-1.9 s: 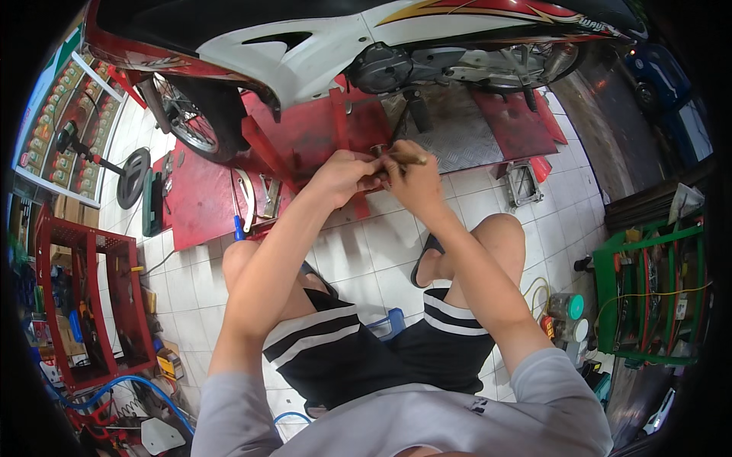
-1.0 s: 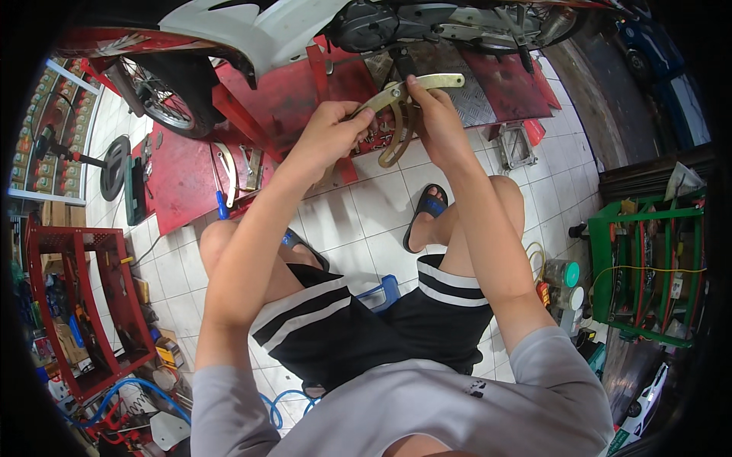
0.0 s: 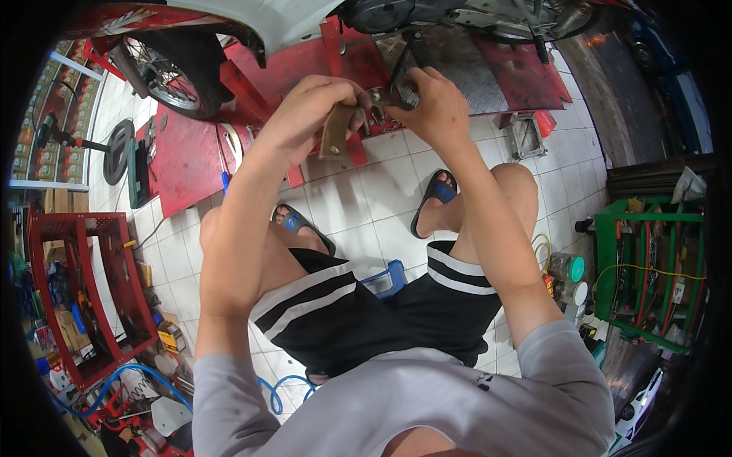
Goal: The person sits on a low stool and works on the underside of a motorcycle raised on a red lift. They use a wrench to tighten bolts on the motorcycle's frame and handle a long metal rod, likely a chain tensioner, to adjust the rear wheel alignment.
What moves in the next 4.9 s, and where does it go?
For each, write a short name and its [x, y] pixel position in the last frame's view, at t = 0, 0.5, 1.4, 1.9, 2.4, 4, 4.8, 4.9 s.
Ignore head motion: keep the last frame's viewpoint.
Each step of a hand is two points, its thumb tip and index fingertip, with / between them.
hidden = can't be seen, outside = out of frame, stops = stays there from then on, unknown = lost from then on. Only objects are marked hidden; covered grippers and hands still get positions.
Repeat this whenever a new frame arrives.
brass-coloured curved hinged bracket: [364, 105] [347, 113] [340, 147] [356, 156] [372, 168] [367, 150] [465, 111] [469, 105]
left hand: [352, 95]/[369, 105] [342, 86]/[347, 88] [338, 145]/[338, 130] [343, 157]/[351, 144] [355, 154]/[361, 146] [355, 148]/[359, 145] [369, 166]/[368, 160] [372, 163]/[371, 158]
right hand: [400, 101]/[408, 86] [363, 141]/[359, 135] [361, 111]/[332, 149] [358, 157]/[345, 161] [362, 160]/[358, 166] [371, 155]/[369, 144] [469, 116]/[462, 113] [476, 112]/[469, 109]

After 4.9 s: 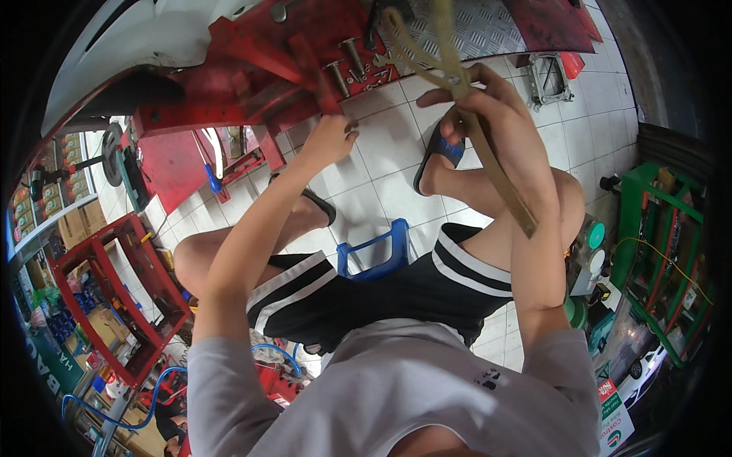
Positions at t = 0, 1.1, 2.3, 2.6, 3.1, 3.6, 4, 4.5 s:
brass-coloured curved hinged bracket: [455, 82] [472, 63] [497, 40] [499, 42] [496, 41] [396, 41] [287, 99] [261, 129]
small silver bolt: hidden hidden hidden hidden [365, 73] [295, 103] [209, 150] [191, 186]
left hand: [354, 132]/[353, 124] [367, 81]/[372, 74] [372, 75]/[378, 67] [371, 74]/[381, 66] [360, 80]/[361, 62] [286, 108]/[291, 90] [197, 157]/[196, 137] [187, 192]/[175, 179]
right hand: [464, 95]/[455, 87] [469, 67]/[454, 52] [521, 20]/[481, 3] [527, 20]/[490, 0] [516, 20]/[482, 0] [398, 29]/[378, 26] [279, 120]/[278, 68] [264, 150]/[248, 102]

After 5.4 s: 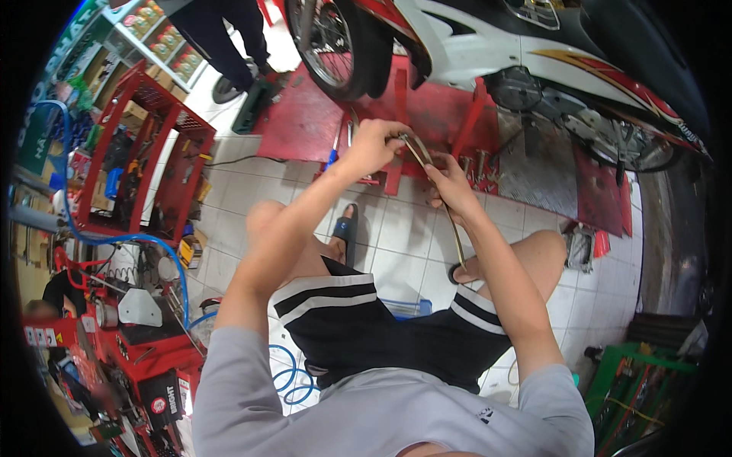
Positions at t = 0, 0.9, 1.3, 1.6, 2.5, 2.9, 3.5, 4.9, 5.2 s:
brass-coloured curved hinged bracket: [431, 171] [416, 179] [416, 165] [420, 152] [439, 163] [430, 167] [409, 166] [393, 175] [396, 175]
small silver bolt: [401, 136] [410, 142] hidden hidden [416, 120] [412, 117] [408, 121] hidden hidden
left hand: [401, 143]/[410, 132] [409, 140]/[414, 138] [404, 129]/[407, 122] [405, 127]/[405, 122] [392, 120]/[391, 122] [396, 120]/[396, 120] [394, 123]/[393, 124] [385, 120]/[389, 122] [389, 119]/[383, 123]
right hand: [425, 167]/[429, 159] [412, 166]/[415, 159] [409, 151]/[419, 125] [412, 148]/[415, 136] [425, 132]/[421, 127] [419, 127]/[420, 124] [408, 134]/[414, 125] [394, 141]/[406, 125] [395, 137]/[404, 128]

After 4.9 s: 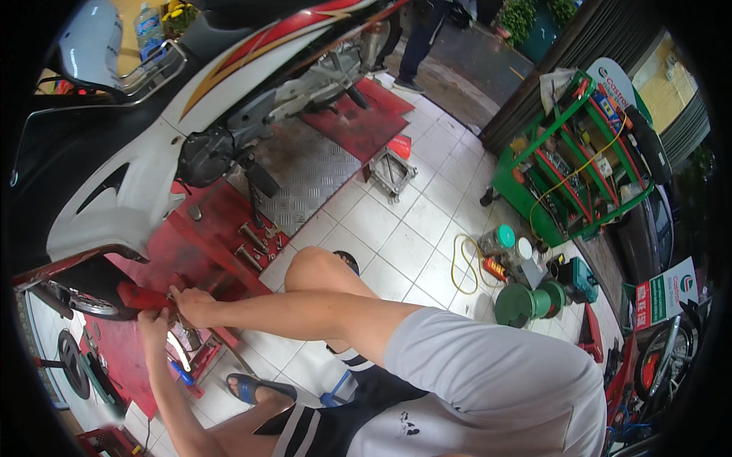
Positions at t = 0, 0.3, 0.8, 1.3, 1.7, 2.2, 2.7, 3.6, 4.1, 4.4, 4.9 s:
brass-coloured curved hinged bracket: [217, 335] [218, 335] [220, 335] [221, 332] hidden hidden hidden [199, 314] stops
left hand: [164, 308]/[167, 305] [164, 307]/[165, 312] [164, 304]/[168, 297] [162, 297]/[166, 297] [160, 302]/[162, 298] [255, 318]/[252, 312] [259, 257]/[258, 258] [163, 301]/[163, 297] [164, 292]/[167, 292] stops
right hand: [186, 314]/[178, 289] [183, 312]/[179, 295] [186, 309]/[182, 295] [189, 306]/[181, 291] [183, 308]/[179, 294] [166, 319]/[166, 321] [167, 329]/[164, 327] [187, 293]/[179, 292] [186, 296]/[177, 290] stops

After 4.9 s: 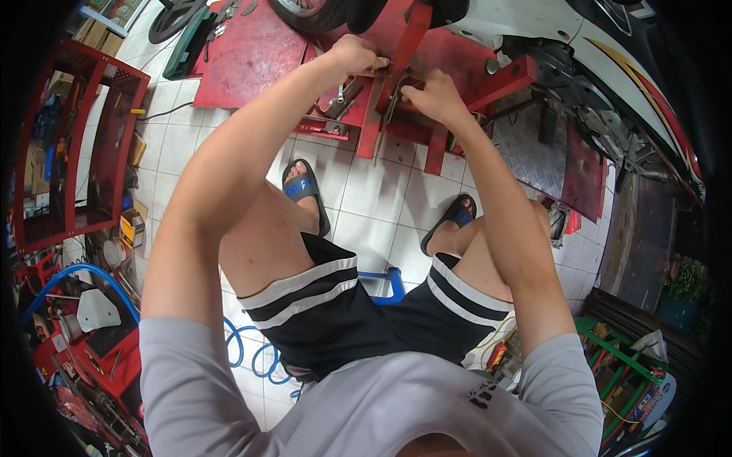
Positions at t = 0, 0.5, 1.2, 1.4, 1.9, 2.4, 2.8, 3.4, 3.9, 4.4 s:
brass-coloured curved hinged bracket: [391, 105] [391, 108] [392, 107] [400, 111] [401, 109] [402, 107] [361, 92] [369, 114] [378, 115] [376, 113]
left hand: [391, 58]/[387, 62] [386, 42]/[384, 44] [389, 61]/[384, 63] [387, 63]/[384, 60] [377, 59]/[382, 56] [374, 63]/[373, 56] [370, 115]/[365, 105] [377, 134]/[373, 129] [380, 127]/[382, 133] [384, 133]/[379, 112]
right hand: [407, 87]/[400, 74] [406, 88]/[400, 74] [409, 76]/[401, 78] [410, 73]/[405, 78] [392, 81]/[395, 80] [404, 97]/[392, 89] [467, 128]/[456, 122] [482, 139]/[466, 118] [485, 143]/[472, 134] [391, 130]/[385, 135]

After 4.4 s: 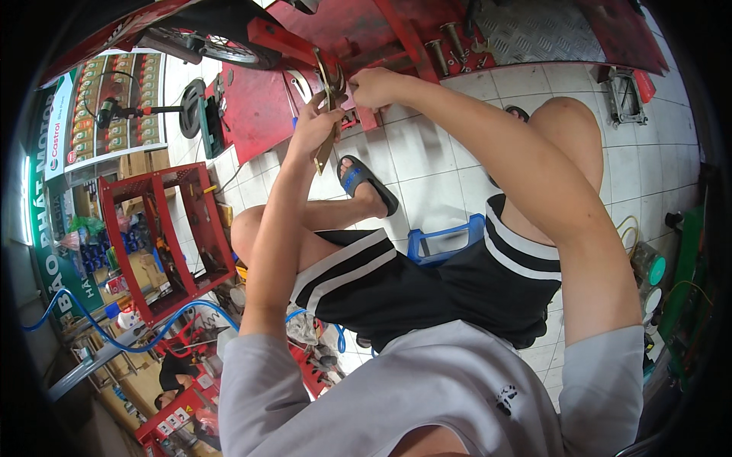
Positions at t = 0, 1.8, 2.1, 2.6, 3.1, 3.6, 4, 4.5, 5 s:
brass-coloured curved hinged bracket: [331, 97] [346, 93] [337, 94] [336, 94] [335, 94] [334, 91] [333, 90] [335, 93] [358, 98]
silver bolt: hidden hidden hidden hidden [363, 68] [345, 54] [342, 53] [338, 57] hidden
left hand: [343, 108]/[338, 92] [340, 72]/[351, 74] [338, 72]/[345, 84] [336, 75]/[345, 84] [342, 85]/[348, 89] [343, 84]/[348, 89] [342, 82]/[349, 88] [344, 81]/[354, 86] [358, 72]/[370, 86]
right hand: [357, 100]/[361, 105] [480, 84]/[478, 80] [463, 58]/[459, 51] [452, 53]/[457, 58] [382, 61]/[386, 55] [353, 53]/[353, 47] [349, 53]/[349, 48] [343, 55]/[344, 51] [355, 49]/[356, 51]

